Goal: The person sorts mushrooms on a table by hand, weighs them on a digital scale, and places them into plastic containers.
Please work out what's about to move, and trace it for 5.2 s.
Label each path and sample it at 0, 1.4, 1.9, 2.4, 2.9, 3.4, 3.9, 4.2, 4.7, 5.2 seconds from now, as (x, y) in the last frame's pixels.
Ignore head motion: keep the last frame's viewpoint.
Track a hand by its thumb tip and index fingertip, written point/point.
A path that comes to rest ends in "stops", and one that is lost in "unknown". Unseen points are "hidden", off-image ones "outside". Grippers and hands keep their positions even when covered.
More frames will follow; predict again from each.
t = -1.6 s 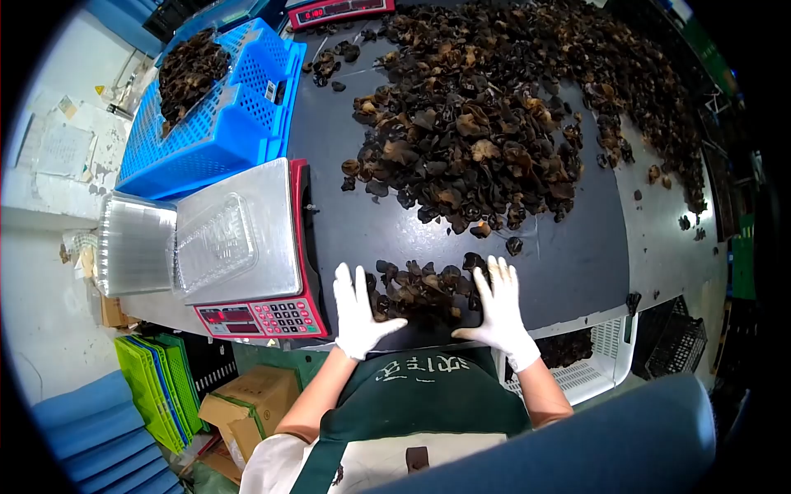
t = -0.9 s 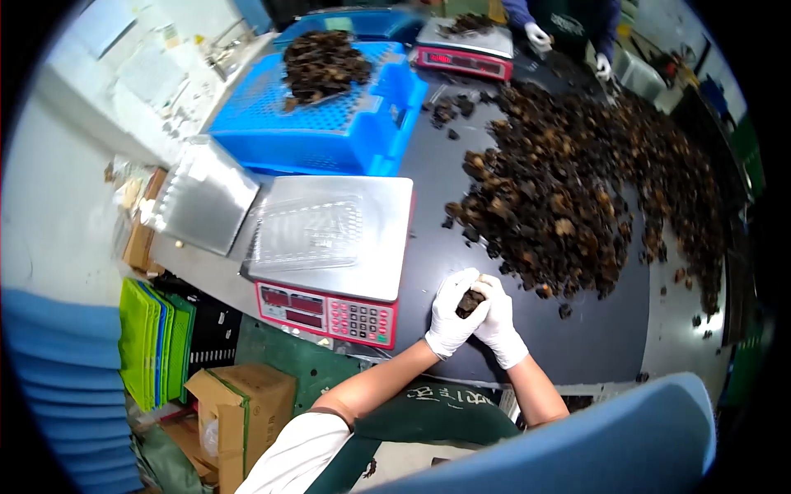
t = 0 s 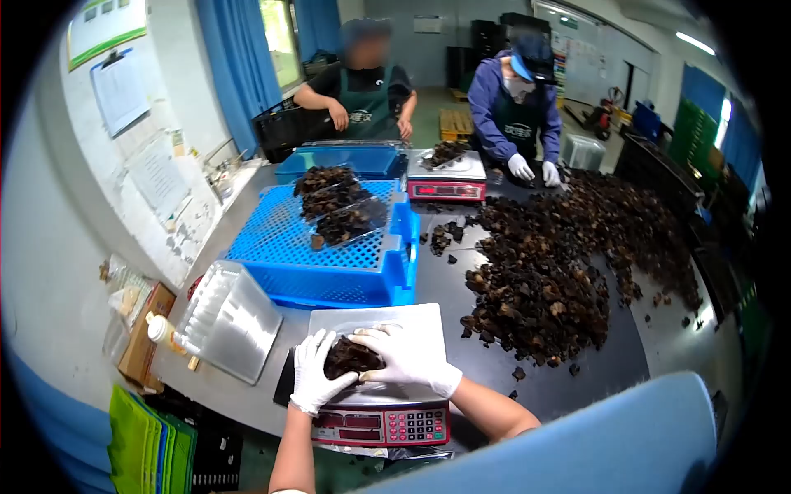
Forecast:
small bunch of dark mushrooms: hidden (516, 400) (515, 401) (502, 390) (503, 356) (394, 377) (340, 361) (319, 362) hidden hidden
small bunch of dark mushrooms: hidden (547, 376) (538, 401) (530, 420) (529, 425) (480, 382) (384, 356) (371, 347) hidden hidden
left hand: (354, 375)/(332, 336) (520, 377)/(523, 357) (512, 395)/(508, 378) (503, 393)/(498, 386) (503, 362)/(497, 352) (397, 392)/(391, 372) (354, 384)/(336, 338) (306, 369)/(290, 340) (300, 371)/(298, 351) (353, 383)/(353, 360)
right hand: (364, 379)/(355, 337) (566, 376)/(574, 358) (531, 400)/(535, 376) (528, 424)/(532, 409) (526, 427)/(528, 424) (466, 389)/(469, 383) (379, 375)/(372, 352) (413, 342)/(408, 332) (428, 342)/(424, 333) (478, 351)/(476, 347)

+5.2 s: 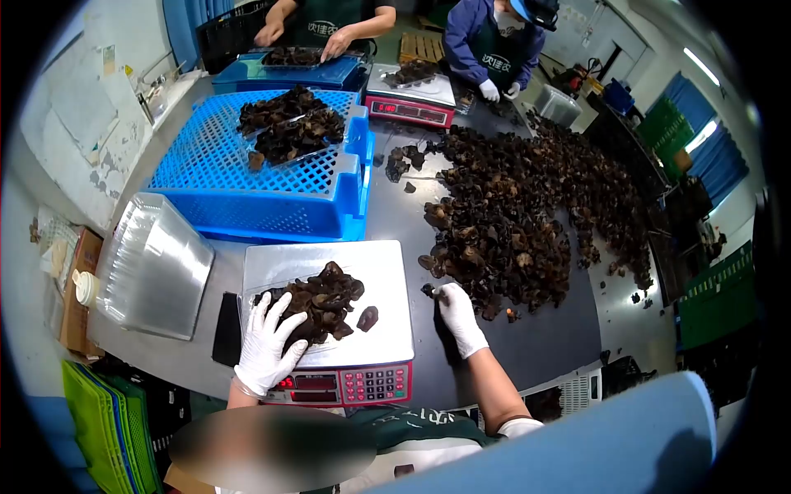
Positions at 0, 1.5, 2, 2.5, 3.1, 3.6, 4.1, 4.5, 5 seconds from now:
small bunch of dark mushrooms: hidden hidden hidden (488, 273) (430, 269) (360, 306) stops
left hand: (304, 344)/(302, 316) (236, 339)/(219, 314) (224, 347)/(211, 328) (249, 352)/(235, 328) (227, 387)/(210, 367) (267, 363)/(252, 339) (221, 384)/(203, 366) (233, 371)/(216, 353) (224, 394)/(206, 379)
right hand: (439, 297)/(437, 293) (428, 285)/(423, 273) (575, 370)/(577, 360) (488, 277)/(495, 262) (438, 264)/(429, 258) (369, 324)/(360, 297) (408, 266)/(409, 245) (370, 285)/(361, 270) (415, 257)/(408, 250)

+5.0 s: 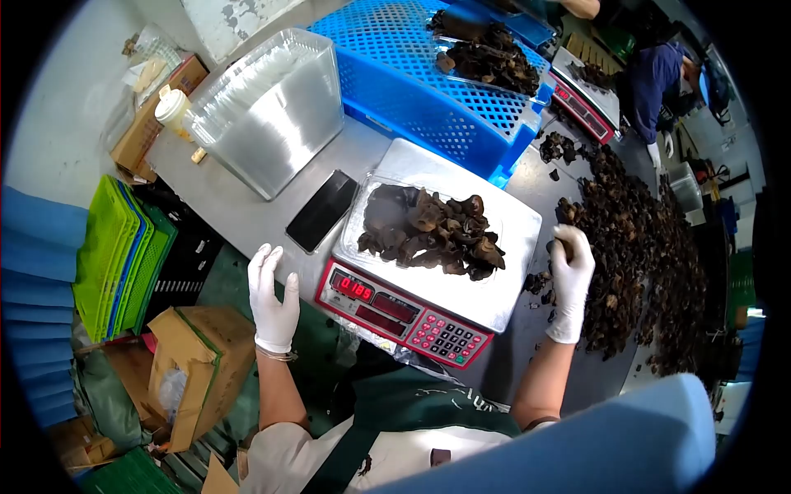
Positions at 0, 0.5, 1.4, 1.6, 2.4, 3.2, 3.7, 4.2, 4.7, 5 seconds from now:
clear plastic tray: (428, 231) (428, 233) (513, 130) (503, 128) (493, 91) (475, 48) stops
clear plastic tray: hidden hidden hidden hidden hidden hidden (273, 77) (394, 176) (458, 242) (458, 242)
clear tray filled with mushrooms: (473, 32) (473, 32) (473, 32) (473, 32) (423, 14) outside stops
small bunch of dark mushrooms: (482, 253) (483, 254) (567, 144) (562, 140) (538, 79) (526, 15) hidden hidden hidden hidden
left hand: (289, 275)/(279, 251) (349, 238)/(344, 207) (452, 130)/(443, 110) (436, 60)/(430, 42) (384, 31)/(380, 18) (394, 65)/(397, 21) (257, 104)/(252, 108) (377, 215)/(377, 215) (496, 361)/(513, 351) (534, 346)/(544, 326)
right hand: (559, 243)/(558, 233) (506, 286)/(516, 258) (571, 156)/(573, 146) (572, 160)/(573, 153) (553, 99)/(553, 94) (586, 169)/(588, 150) (563, 352)/(565, 345) (534, 389)/(542, 381) (528, 320)/(539, 307) (555, 393)/(553, 399)

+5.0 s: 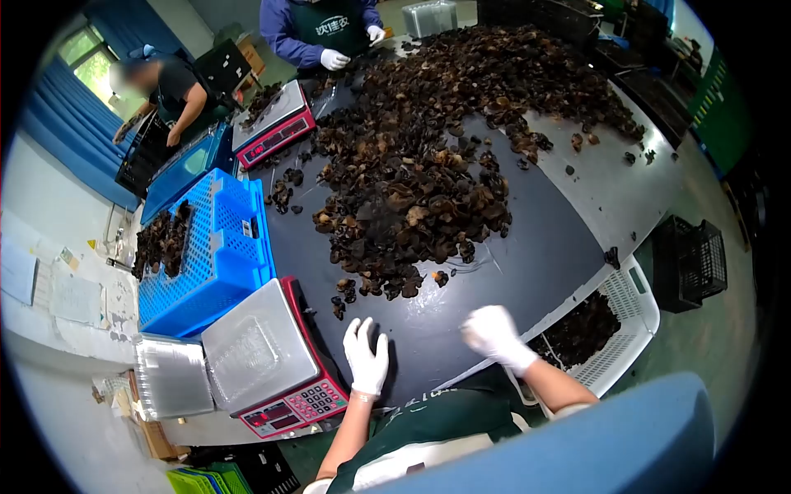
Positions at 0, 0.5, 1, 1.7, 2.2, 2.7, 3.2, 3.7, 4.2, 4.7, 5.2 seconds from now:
handful of dark mushrooms: hidden hidden (409, 290) (400, 318) (407, 324) (410, 313) (410, 313) (416, 328) (412, 332) (414, 329) (407, 316)
left hand: (383, 338)/(368, 320) (464, 305)/(468, 298) (402, 317)/(399, 297) (382, 322)/(377, 310) (380, 286)/(381, 277) (493, 302)/(497, 279) (370, 324)/(363, 311) (397, 348)/(401, 340) (393, 310)/(399, 303) (420, 383)/(384, 347) (421, 340)/(398, 290)
right hand: (469, 332)/(478, 335) (551, 272)/(548, 265) (438, 318)/(429, 298) (434, 315)/(429, 305) (432, 354)/(423, 336) (454, 315)/(451, 299) (523, 261)/(513, 252) (435, 353)/(429, 338) (414, 314)/(413, 299) (455, 363)/(449, 316) (418, 330)/(404, 285)

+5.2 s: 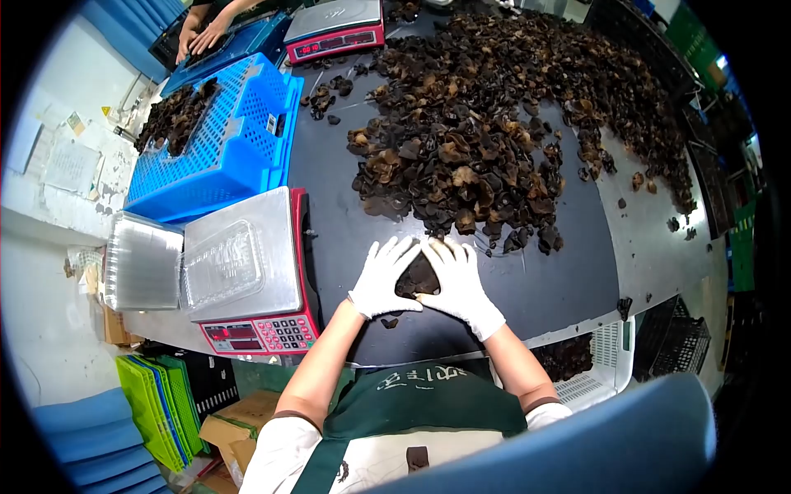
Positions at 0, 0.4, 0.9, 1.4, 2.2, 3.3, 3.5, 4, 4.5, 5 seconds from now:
handful of dark mushrooms: (418, 279) (419, 302) (410, 317) (402, 293) (224, 262) (228, 270) stops
left hand: (421, 308)/(417, 246) (414, 342)/(415, 313) (414, 328)/(417, 305) (365, 280)/(368, 272) (223, 278)/(211, 259) (224, 308)/(193, 274) (271, 334)/(247, 292) (415, 283)/(418, 242) (379, 191)/(354, 172) (417, 260)/(414, 235)
right hand: (421, 297)/(426, 244) (427, 323)/(424, 292) (420, 319)/(416, 297) (436, 253)/(426, 255) (200, 248)/(205, 243) (352, 276)/(374, 244) (468, 307)/(503, 292) (437, 334)/(455, 307) (555, 224)/(570, 210) (486, 275)/(498, 246)

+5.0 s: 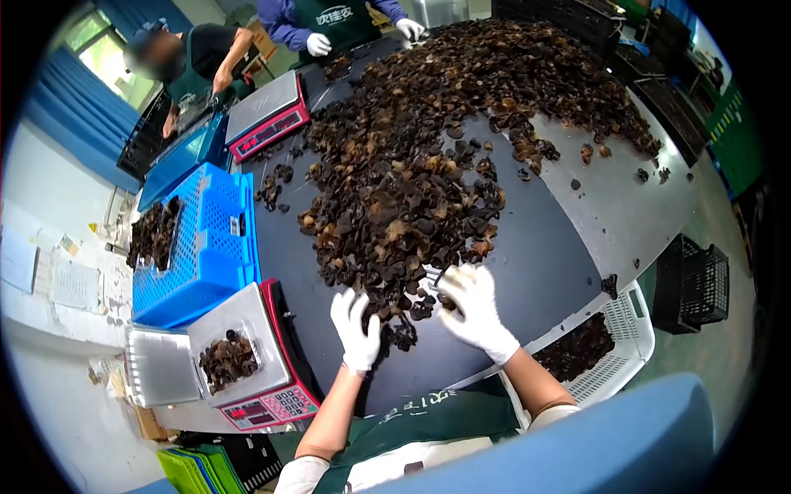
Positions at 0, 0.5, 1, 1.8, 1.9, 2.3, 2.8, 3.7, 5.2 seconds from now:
handful of dark mushrooms: (402, 315) (392, 343) (394, 338) (399, 346) (397, 345) (384, 339) (231, 356) stops
left hand: (375, 317)/(364, 297) (372, 374)/(359, 350) (393, 372)/(356, 333) (407, 374)/(385, 329) (403, 367)/(392, 335) (358, 359)/(351, 346) (219, 371)/(206, 352) (175, 387)/(171, 374) (195, 383)/(176, 378)
right hand: (440, 313)/(441, 284) (415, 387)/(405, 355) (408, 358)/(411, 304) (402, 361)/(386, 316) (401, 358)/(382, 325) (417, 314)/(417, 309) (356, 326)/(353, 319) (240, 350)/(231, 344) (576, 331)/(582, 323)

